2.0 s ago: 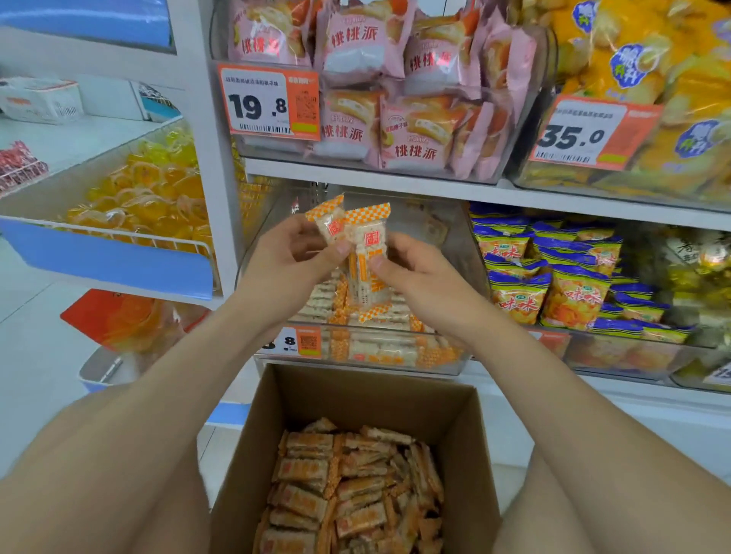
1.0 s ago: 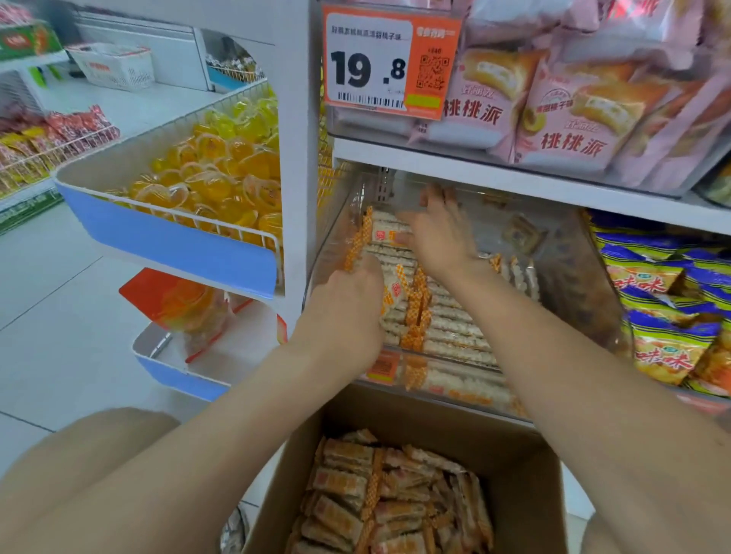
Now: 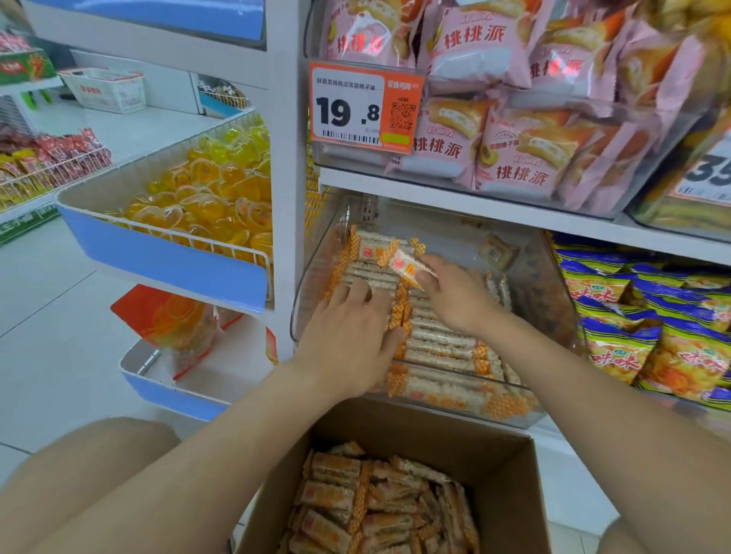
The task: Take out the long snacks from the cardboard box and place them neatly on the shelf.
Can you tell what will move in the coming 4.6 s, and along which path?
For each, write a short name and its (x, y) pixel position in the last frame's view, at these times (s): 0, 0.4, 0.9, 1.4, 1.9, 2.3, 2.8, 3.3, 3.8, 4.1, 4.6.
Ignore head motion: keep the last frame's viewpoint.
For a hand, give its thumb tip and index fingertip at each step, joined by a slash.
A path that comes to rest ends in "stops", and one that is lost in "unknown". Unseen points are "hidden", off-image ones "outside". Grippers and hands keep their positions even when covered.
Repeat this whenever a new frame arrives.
orange and white snack bar: (409, 268) (381, 259) (379, 258) stops
bunch of orange and white snack bars: hidden hidden hidden hidden hidden hidden hidden (349, 529) (346, 522) (340, 509) (340, 538)
left hand: (399, 324)/(381, 309) (396, 330)/(381, 321) (395, 334)/(380, 333) (398, 335)/(384, 331) (385, 326)/(378, 330) (336, 537)/(348, 522) (330, 511)/(330, 483) (338, 547)/(346, 511) (344, 533)/(348, 489) (337, 530)/(347, 474) (328, 553)/(348, 498)
right hand: (420, 272)/(418, 258) (395, 258)/(407, 233) (394, 254)/(403, 240) (390, 255)/(393, 245) (413, 295)/(405, 312) (435, 550)/outside (410, 532)/(412, 546) (421, 521)/(421, 487) (400, 539)/(394, 524) (413, 542)/(407, 528) (393, 546)/(391, 519)

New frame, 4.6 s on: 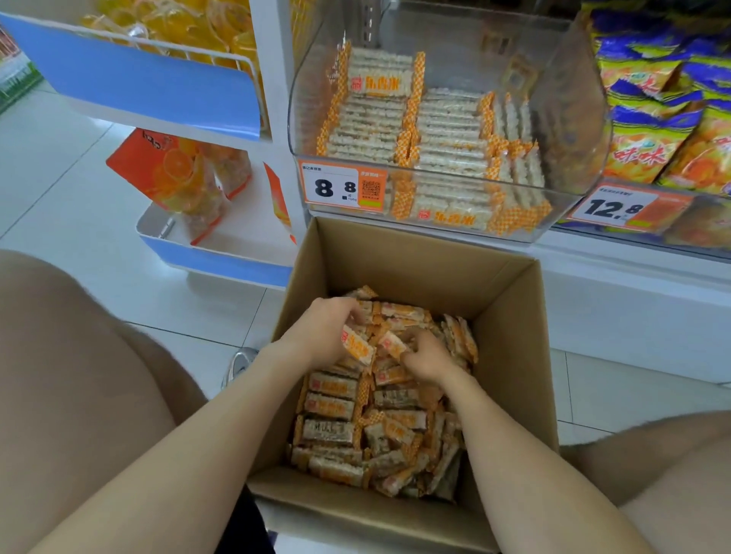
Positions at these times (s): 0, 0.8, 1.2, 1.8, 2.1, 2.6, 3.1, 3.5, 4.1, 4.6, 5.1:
bunch of orange and white snack bars: (358, 345) (366, 255) (426, 78) (375, 88) (370, 90) stops
bunch of orange and white snack bars: hidden hidden hidden hidden hidden hidden hidden hidden (411, 344) (402, 330) (378, 285)
left hand: (349, 354)/(363, 316) (362, 242)/(360, 215) (312, 59)/(285, 38) (300, 126)/(290, 78) (303, 136)/(294, 78) (335, 178)/(338, 152) (355, 350)/(360, 342) (392, 333)/(402, 300) (397, 363)/(405, 335) (398, 351)/(405, 310) (390, 308)/(401, 278)
right hand: (404, 356)/(401, 339) (377, 239)/(366, 224) (434, 100)/(436, 51) (389, 90)/(383, 68) (403, 101)/(393, 70) (386, 182)/(359, 201) (434, 360)/(427, 363) (426, 341)/(420, 339) (414, 353)/(424, 318) (415, 343)/(422, 341) (398, 311)/(404, 261)

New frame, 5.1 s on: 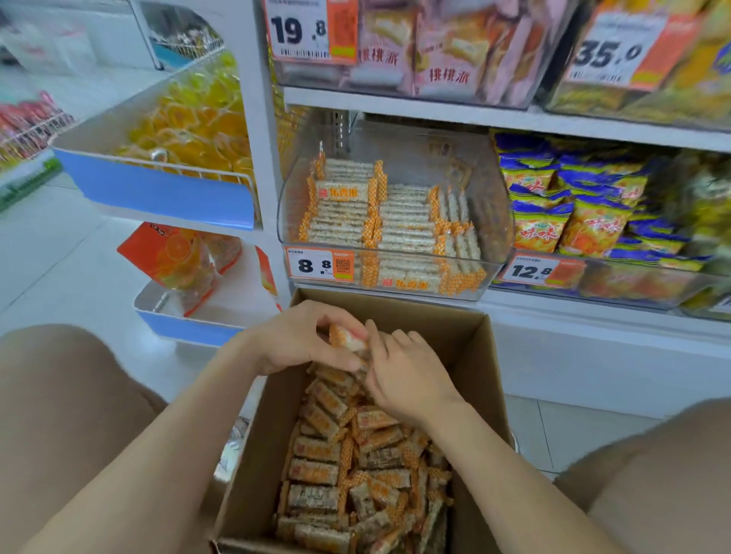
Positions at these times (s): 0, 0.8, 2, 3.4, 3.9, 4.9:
bunch of orange and white snack bars: (352, 343) (341, 273) (333, 201) (344, 195) stops
bunch of orange and white snack bars: hidden hidden hidden (374, 415) (373, 423) (386, 360)
left hand: (361, 360)/(369, 335) (335, 264)/(334, 211) (291, 217)/(279, 212) (351, 383)/(342, 388) (327, 414)/(343, 397) (358, 392)/(378, 338)
right hand: (369, 364)/(373, 321) (361, 277)/(352, 259) (345, 200)/(367, 170) (397, 414)/(396, 425) (398, 431)/(381, 410) (398, 360)/(394, 348)

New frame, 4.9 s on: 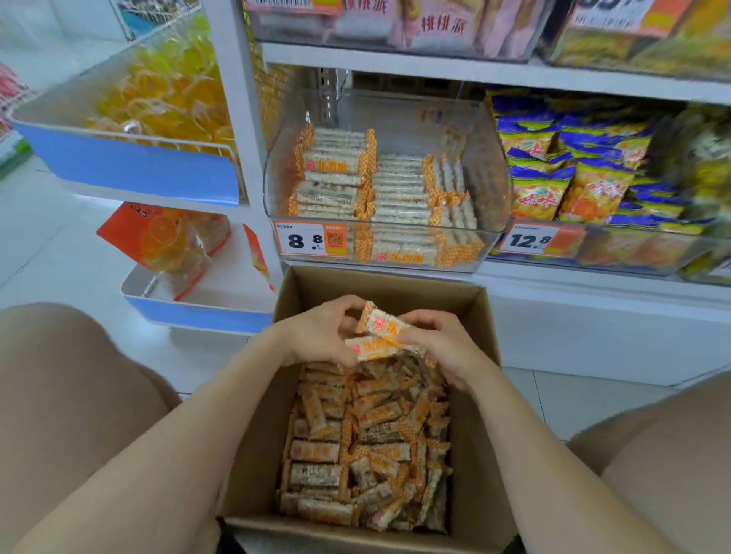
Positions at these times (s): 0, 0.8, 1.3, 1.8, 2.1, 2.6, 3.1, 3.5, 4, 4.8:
bunch of orange and white snack bars: (383, 336) (333, 196) (358, 208) (367, 185) (345, 184) (324, 185) (319, 190) (325, 195) stops
left hand: (355, 369)/(374, 314) (346, 221)/(318, 141) (315, 200)/(335, 160) (313, 167)/(331, 154) (311, 159)/(319, 148) (278, 172)/(297, 151) (269, 171)/(278, 149) (312, 168)/(318, 161) (332, 389)/(342, 386) (316, 418)/(327, 419)
right hand: (395, 335)/(391, 323) (344, 201)/(336, 165) (366, 225)/(365, 195) (373, 196)/(368, 168) (358, 193)/(353, 164) (337, 189)/(326, 172) (333, 188)/(348, 165) (342, 184)/(337, 195) (379, 377)/(396, 385) (383, 436)/(389, 436)

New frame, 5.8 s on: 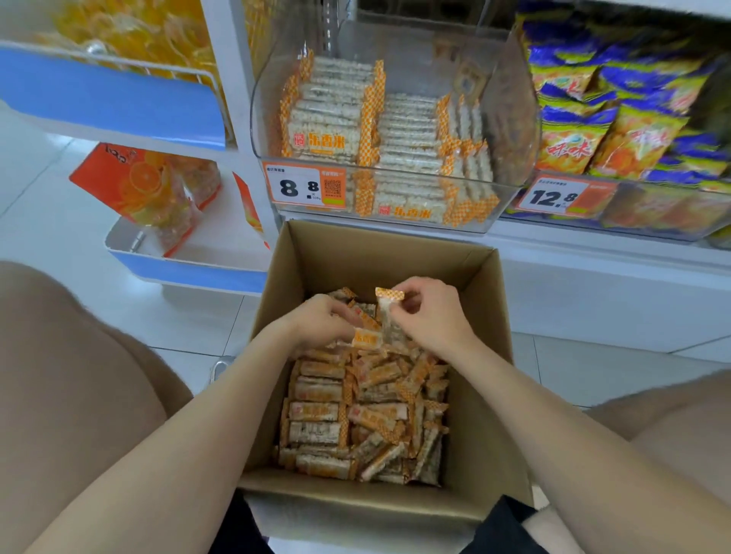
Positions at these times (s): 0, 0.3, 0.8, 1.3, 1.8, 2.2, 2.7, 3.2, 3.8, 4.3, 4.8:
bunch of orange and white snack bars: (377, 327) (367, 290) (366, 253) (363, 130) (332, 142) (317, 147) (322, 151) stops
bunch of orange and white snack bars: hidden hidden hidden hidden hidden hidden hidden hidden hidden (364, 331) (375, 283)
left hand: (352, 337)/(363, 327) (349, 291)/(382, 274) (346, 254)/(349, 228) (325, 113)/(328, 74) (271, 125)/(287, 90) (264, 129)/(287, 92) (285, 101)/(289, 85) (337, 312)/(350, 297) (333, 348)/(339, 319) (342, 348)/(344, 338) (355, 296)/(356, 273)
right hand: (392, 305)/(390, 297) (360, 312)/(367, 298) (377, 256)/(371, 219) (379, 152)/(381, 111) (345, 149)/(341, 119) (321, 151)/(325, 127) (366, 111)/(365, 114) (394, 299)/(397, 315) (380, 333)/(380, 315) (376, 333)/(380, 319) (398, 274)/(391, 263)

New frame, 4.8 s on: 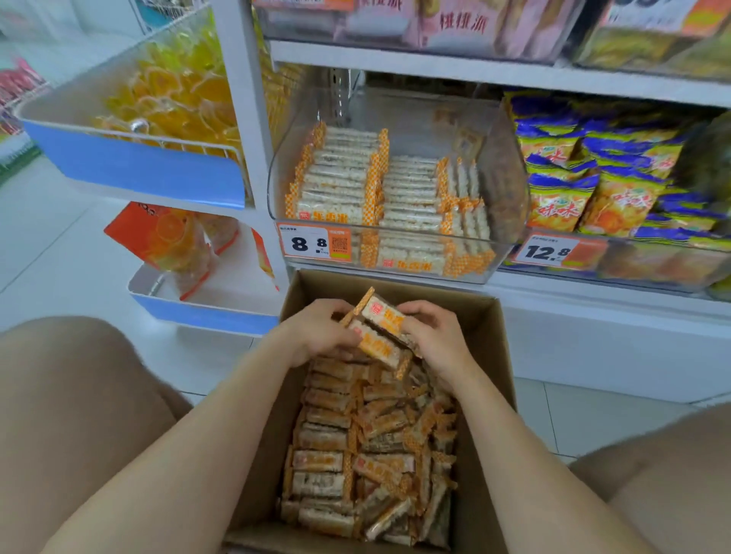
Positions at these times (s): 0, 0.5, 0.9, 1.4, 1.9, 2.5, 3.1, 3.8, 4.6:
bunch of orange and white snack bars: (380, 329) (365, 267) (365, 177) (327, 213) (332, 215) hidden hidden (316, 203) (316, 203)
left hand: (360, 344)/(361, 321) (352, 273)/(353, 249) (270, 187)/(281, 151) (275, 214)/(295, 185) (278, 228)/(298, 197) (363, 233)/(351, 185) (350, 239)/(351, 206) (323, 426)/(330, 428) (340, 423)/(341, 416)
right hand: (401, 323)/(394, 312) (373, 281)/(362, 249) (384, 186)/(377, 152) (345, 210)/(343, 196) (362, 214)/(363, 202) (366, 161)/(386, 146) (399, 177)/(377, 189) (401, 446)/(397, 438) (399, 405)/(402, 404)

